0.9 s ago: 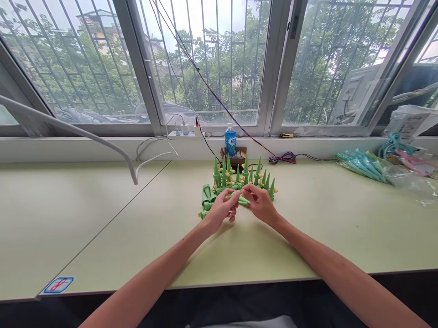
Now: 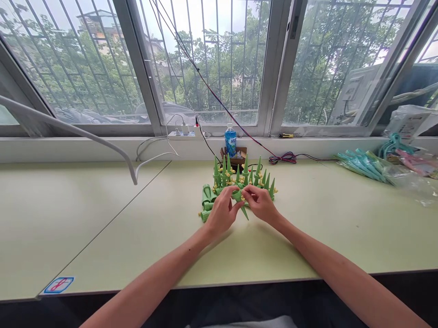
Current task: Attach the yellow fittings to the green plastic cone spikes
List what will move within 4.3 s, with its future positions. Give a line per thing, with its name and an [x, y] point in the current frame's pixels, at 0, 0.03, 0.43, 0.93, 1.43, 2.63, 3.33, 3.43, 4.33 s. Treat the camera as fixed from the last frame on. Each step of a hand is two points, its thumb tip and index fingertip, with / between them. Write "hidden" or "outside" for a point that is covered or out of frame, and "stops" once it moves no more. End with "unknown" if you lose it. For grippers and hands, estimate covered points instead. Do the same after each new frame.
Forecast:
green plastic cone spike with yellow fitting: [240, 202] [240, 202] [239, 198] [237, 192] [236, 196] [236, 190] [238, 190] stops
left hand: [242, 201]/[241, 192] [242, 201]/[242, 192] [241, 201]/[242, 191] [237, 191]/[236, 186] [234, 186]/[234, 193] [242, 195]/[236, 185] [242, 198]/[240, 188] [242, 198]/[240, 188] [233, 186]/[233, 188]

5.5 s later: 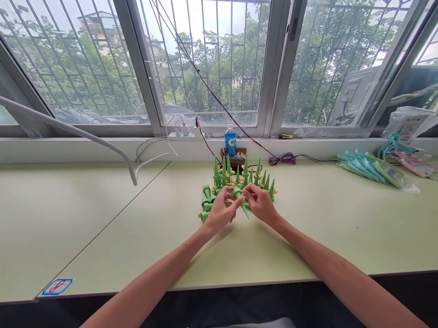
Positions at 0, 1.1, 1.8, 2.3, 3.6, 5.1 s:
green plastic cone spike with yellow fitting: [242, 201] [240, 194] [236, 197] [235, 194] [236, 190] [241, 194]
left hand: [243, 197]/[236, 192] [237, 190]/[234, 188] [233, 187]/[236, 201] [235, 188]/[238, 196] [240, 193]/[232, 185] [239, 191]/[241, 203]

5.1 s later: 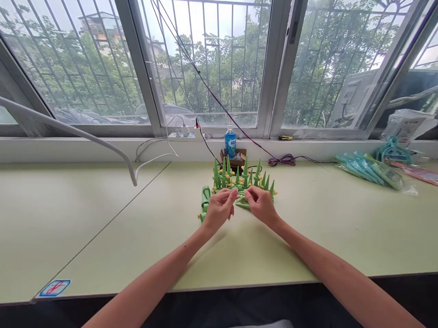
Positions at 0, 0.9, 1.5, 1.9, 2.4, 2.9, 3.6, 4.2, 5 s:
green plastic cone spike with yellow fitting: [240, 195] [241, 200] [239, 201] [239, 201] [236, 201] [235, 202] [235, 204] [237, 199] [239, 194]
left hand: [238, 192]/[240, 204] [250, 208]/[239, 210] [251, 209]/[239, 213] [249, 211]/[240, 212] [249, 211]/[238, 214] [243, 208]/[237, 213] [228, 208]/[237, 198] [238, 192]/[237, 202] [241, 200]/[240, 199]

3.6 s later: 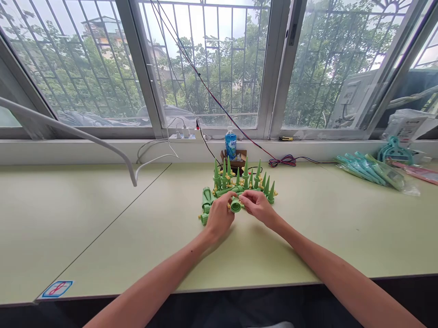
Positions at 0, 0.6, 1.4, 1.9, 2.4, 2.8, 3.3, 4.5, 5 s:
green plastic cone spike with yellow fitting: [235, 205] [238, 200] [239, 195] [240, 193] [241, 198] [241, 201] [242, 202] [238, 201] [238, 199]
left hand: [229, 209]/[238, 199] [239, 193]/[237, 203] [242, 201]/[241, 200] [242, 197]/[236, 191] [240, 192]/[244, 209] [241, 196]/[238, 211] [245, 204]/[234, 210] [239, 193]/[238, 205] [240, 197]/[238, 207]
right hand: [240, 196]/[242, 204] [243, 193]/[245, 201] [242, 194]/[245, 202] [245, 190]/[248, 198] [244, 192]/[246, 199] stops

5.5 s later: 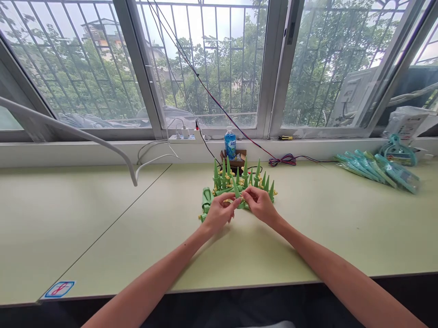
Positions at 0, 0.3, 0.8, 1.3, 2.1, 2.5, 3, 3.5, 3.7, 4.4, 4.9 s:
green plastic cone spike with yellow fitting: [237, 192] [239, 195] [241, 193] [241, 197] [243, 203] [240, 198] [240, 191] [238, 196] [237, 196] [240, 198] [237, 192]
left hand: [242, 199]/[241, 204] [242, 201]/[242, 200] [239, 195]/[237, 197] [238, 192]/[242, 209] [245, 203]/[239, 206] [242, 204]/[237, 207] [241, 198]/[239, 199] [237, 190]/[242, 207] [237, 190]/[241, 205] [241, 195]/[242, 203] [243, 201]/[240, 199]

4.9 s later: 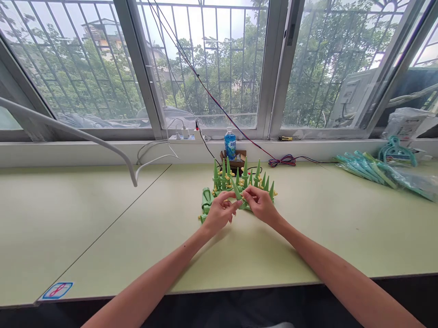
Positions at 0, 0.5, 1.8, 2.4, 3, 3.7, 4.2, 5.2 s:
green plastic cone spike with yellow fitting: [237, 192] [240, 196] [240, 200] [240, 198] [241, 193] [242, 200] [239, 196] [241, 196]
left hand: [243, 202]/[239, 200] [240, 202]/[241, 200] [241, 196]/[239, 208] [243, 202]/[239, 200] [237, 193]/[236, 201] [239, 194]/[240, 204] [245, 204]/[240, 204] [243, 202]/[243, 203]

